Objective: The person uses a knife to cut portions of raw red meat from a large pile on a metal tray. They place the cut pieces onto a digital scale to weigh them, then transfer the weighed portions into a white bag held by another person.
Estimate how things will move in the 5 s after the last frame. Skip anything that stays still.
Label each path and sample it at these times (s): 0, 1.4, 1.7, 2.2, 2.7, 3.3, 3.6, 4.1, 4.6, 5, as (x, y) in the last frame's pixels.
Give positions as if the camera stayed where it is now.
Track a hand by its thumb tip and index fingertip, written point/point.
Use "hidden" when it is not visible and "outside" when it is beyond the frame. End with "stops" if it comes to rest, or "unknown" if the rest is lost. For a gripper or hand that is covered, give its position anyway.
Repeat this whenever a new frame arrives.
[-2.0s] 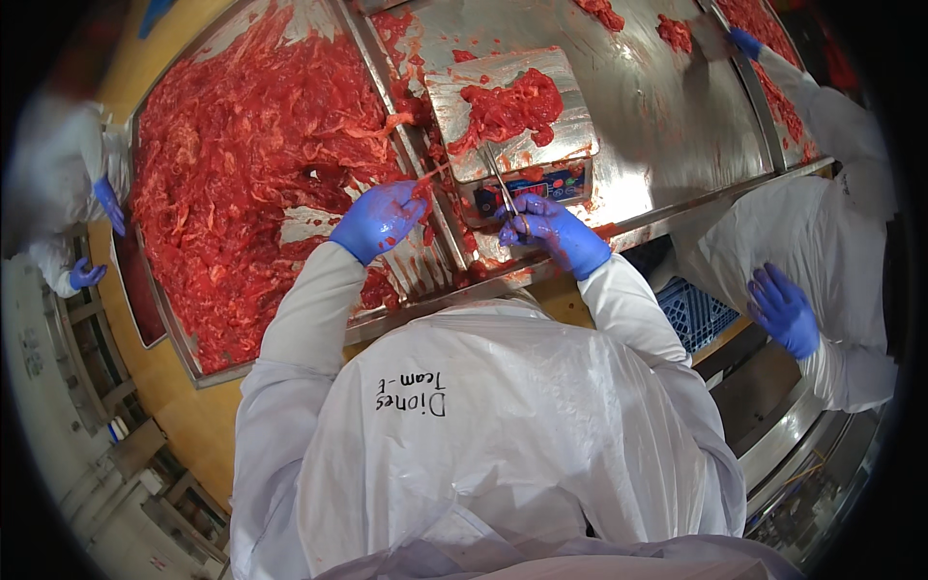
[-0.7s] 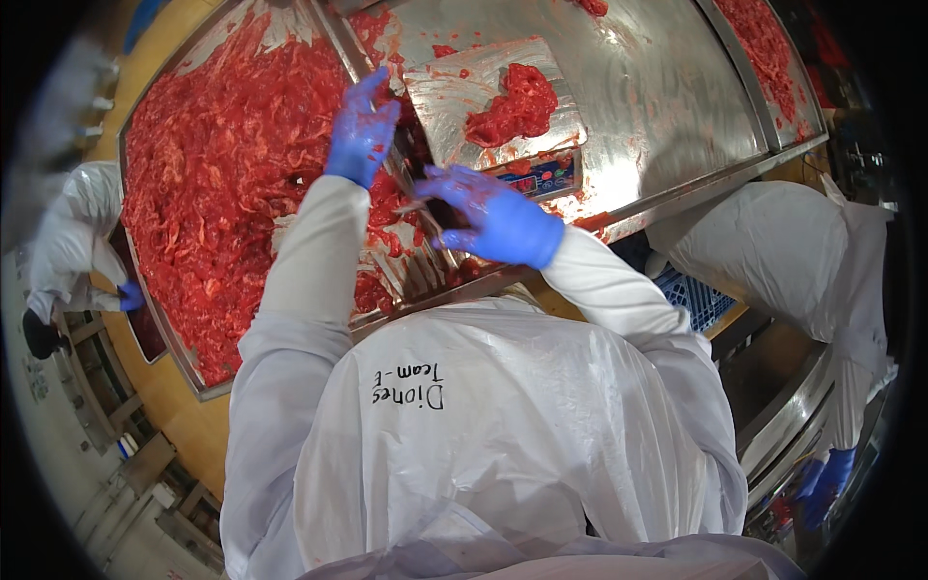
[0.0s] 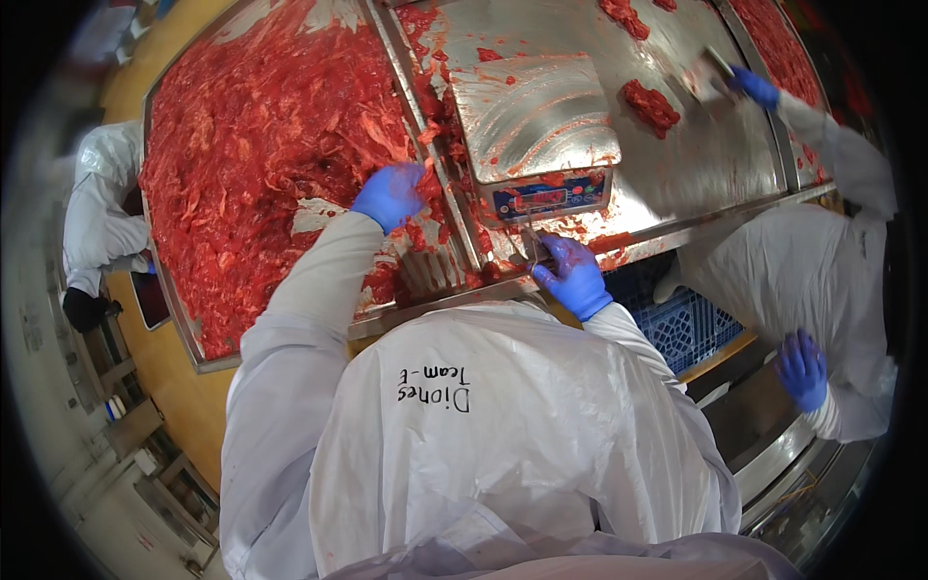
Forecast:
metal scissors: (534, 244) (508, 150) (563, 104) (540, 193) (506, 183) (582, 124) (619, 96) (642, 168) (635, 203) (522, 162)
raw red meat portion: hidden (558, 123) (527, 110) (558, 122) (558, 123) (561, 125) (548, 124) stops
left hand: (417, 195)/(419, 175) (475, 195)/(486, 182) (473, 214)/(489, 190) (455, 176)/(446, 150) (477, 227)/(481, 218) (423, 112)/(402, 69) (468, 99)/(467, 61) (457, 214)/(465, 209) (409, 198)/(409, 191) (482, 139)/(485, 122)
right hand: (532, 266)/(542, 234) (521, 152)/(500, 170) (557, 129)/(539, 127) (547, 209)/(540, 211) (516, 185)/(504, 191) (601, 177)/(631, 155) (575, 115)/(599, 85) (613, 182)/(623, 150) (609, 222)/(616, 197) (527, 214)/(525, 201)

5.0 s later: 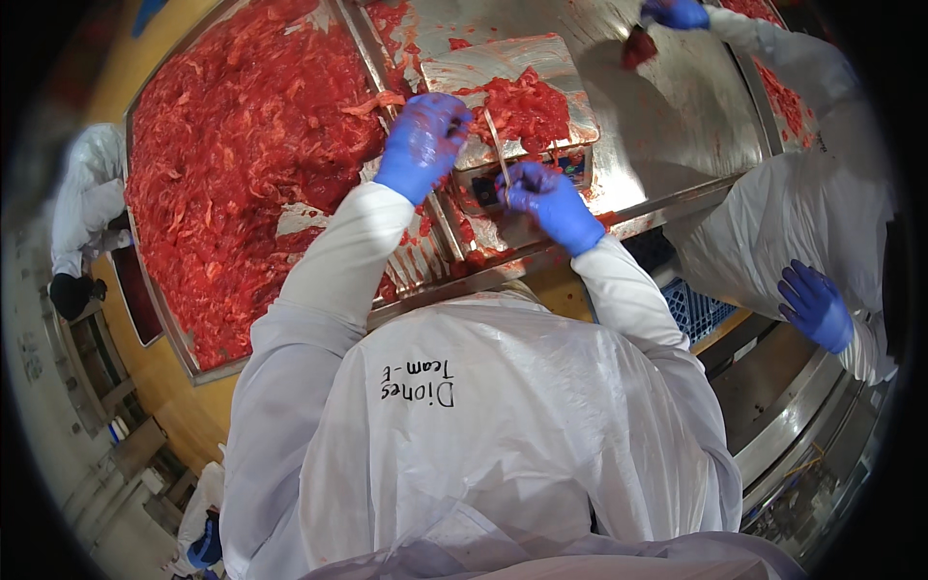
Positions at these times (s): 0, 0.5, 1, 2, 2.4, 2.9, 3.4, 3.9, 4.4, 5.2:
metal scissors: (499, 151) (415, 151) (541, 180) (531, 222) (532, 220) (458, 234) (537, 184) (621, 187) (429, 195) (587, 82)
raw red meat portion: (522, 112) (634, 122) (634, 122) (634, 122) hidden hidden hidden hidden hidden hidden
left hand: (458, 130)/(460, 114) (392, 160)/(385, 144) (373, 192)/(366, 175) (424, 245)/(428, 234) (420, 146)/(418, 137) (421, 293)/(424, 286) (449, 201)/(460, 193) (387, 146)/(371, 110) (401, 118)/(394, 88) (312, 255)/(301, 246)
right hand: (508, 201)/(505, 189) (431, 177)/(428, 128) (526, 192)/(544, 145) (525, 257)/(538, 222) (526, 252)/(538, 219) (473, 256)/(470, 228) (528, 215)/(517, 193) (600, 211)/(600, 191) (448, 209)/(440, 160) (563, 103)/(590, 83)

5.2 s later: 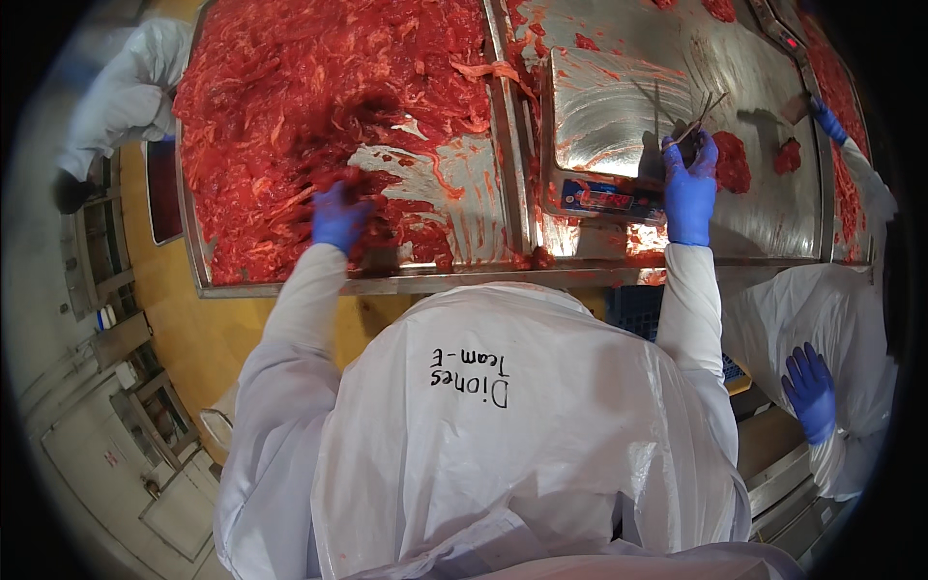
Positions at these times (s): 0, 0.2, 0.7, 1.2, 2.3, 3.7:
metal scissors: (693, 126) (693, 123) (599, 229) (600, 222) (614, 153) (592, 211)
raw red meat portion: hidden hidden (492, 149) (630, 115) (626, 114) (638, 115)
left hand: (371, 201)/(360, 188) (473, 182)/(481, 164) (508, 129)/(520, 110) (532, 113)/(530, 90) (546, 133)/(546, 126) (481, 175)/(489, 157)
right hand: (667, 138)/(695, 128) (667, 143)/(693, 130) (596, 254)/(604, 233) (596, 251)/(608, 233) (599, 184)/(596, 176) (595, 255)/(589, 232)

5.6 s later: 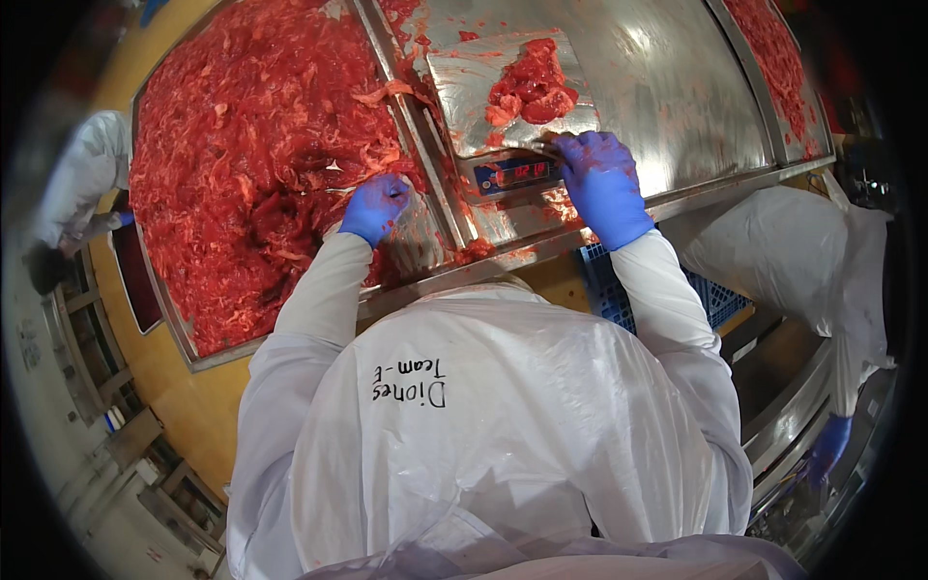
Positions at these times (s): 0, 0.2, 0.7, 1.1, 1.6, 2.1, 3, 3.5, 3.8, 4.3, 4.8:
metal scissors: (539, 148) (557, 151) (543, 83) (490, 77) (499, 154) (543, 198) (492, 137) (482, 132) (476, 110) (447, 212) (507, 103)
raw red meat portion: (532, 86) (532, 86) (539, 61) (552, 62) (596, 62) (596, 62) (596, 62) (596, 62) hidden hidden hidden
raw red meat portion: hidden hidden hidden hidden hidden (482, 68) (520, 86) (521, 80) (521, 75) (516, 74) (527, 73)
left hand: (407, 196)/(402, 194) (405, 197)/(402, 192) (501, 117)/(507, 61) (327, 134)/(304, 105) (362, 196)/(359, 186) (484, 98)/(491, 84) (465, 172)/(461, 165) (455, 178)/(450, 175) (446, 183)/(444, 182) (370, 203)/(374, 198) (449, 93)/(447, 77)
right hand: (567, 165)/(561, 141) (579, 191)/(587, 157) (538, 126)/(532, 114) (486, 101)/(482, 65) (496, 169)/(494, 134) (539, 221)/(544, 199) (505, 165)/(491, 170) (483, 147)/(474, 148) (477, 118)/(469, 126) (459, 217)/(456, 215) (528, 116)/(511, 120)

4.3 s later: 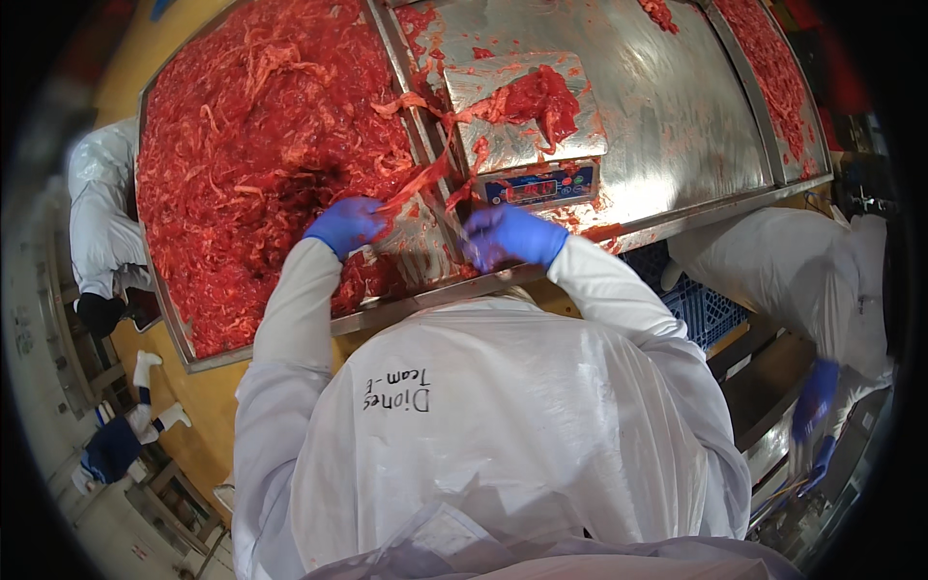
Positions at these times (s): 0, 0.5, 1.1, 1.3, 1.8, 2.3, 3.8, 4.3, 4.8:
metal scissors: (461, 232) (527, 132) (525, 168) (522, 167) (506, 160) (621, 178) (507, 99) (623, 133) (536, 151)
raw red meat portion: (534, 101) (544, 101) (548, 107) (545, 106) (536, 106) (536, 106) (555, 88) (639, 105) (639, 105)
left hand: (383, 219)/(387, 213) (469, 116)/(468, 100) (471, 177)/(473, 171) (471, 189)/(469, 181) (456, 225)/(454, 218) (361, 164)/(364, 147) (407, 220)/(404, 195) (527, 127)/(530, 100) (454, 154)/(444, 124)
right hand: (473, 237)/(469, 235) (545, 145)/(528, 147) (531, 189)/(520, 188) (525, 195)/(514, 193) (507, 184)/(497, 183) (610, 203)/(597, 191) (495, 120)/(504, 83) (609, 140)/(620, 125) (533, 183)/(527, 180)

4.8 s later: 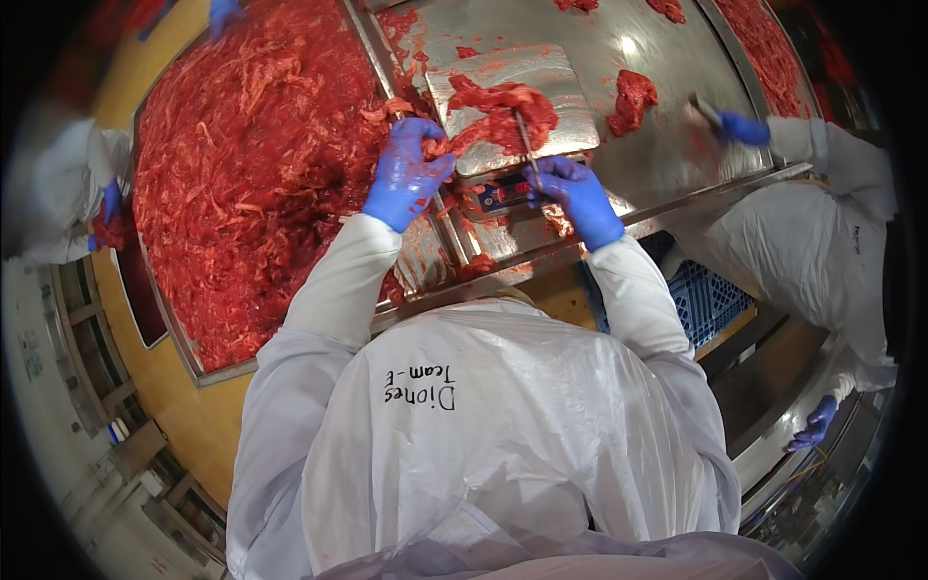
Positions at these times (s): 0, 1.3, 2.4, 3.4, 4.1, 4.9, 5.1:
metal scissors: (529, 151) (529, 165) (486, 160) (549, 126) (504, 208) (500, 156) (498, 163)
left hand: (447, 159)/(435, 130) (457, 156)/(442, 144) (452, 188)/(451, 174) (444, 148)/(444, 112) (408, 212)/(404, 197) (451, 163)/(448, 154) (449, 169)/(446, 161)
right hand: (529, 183)/(523, 181) (529, 202)/(521, 194) (493, 169)/(483, 173) (529, 168)/(528, 156) (510, 240)/(504, 227) (507, 189)/(496, 189) (504, 188)/(497, 185)

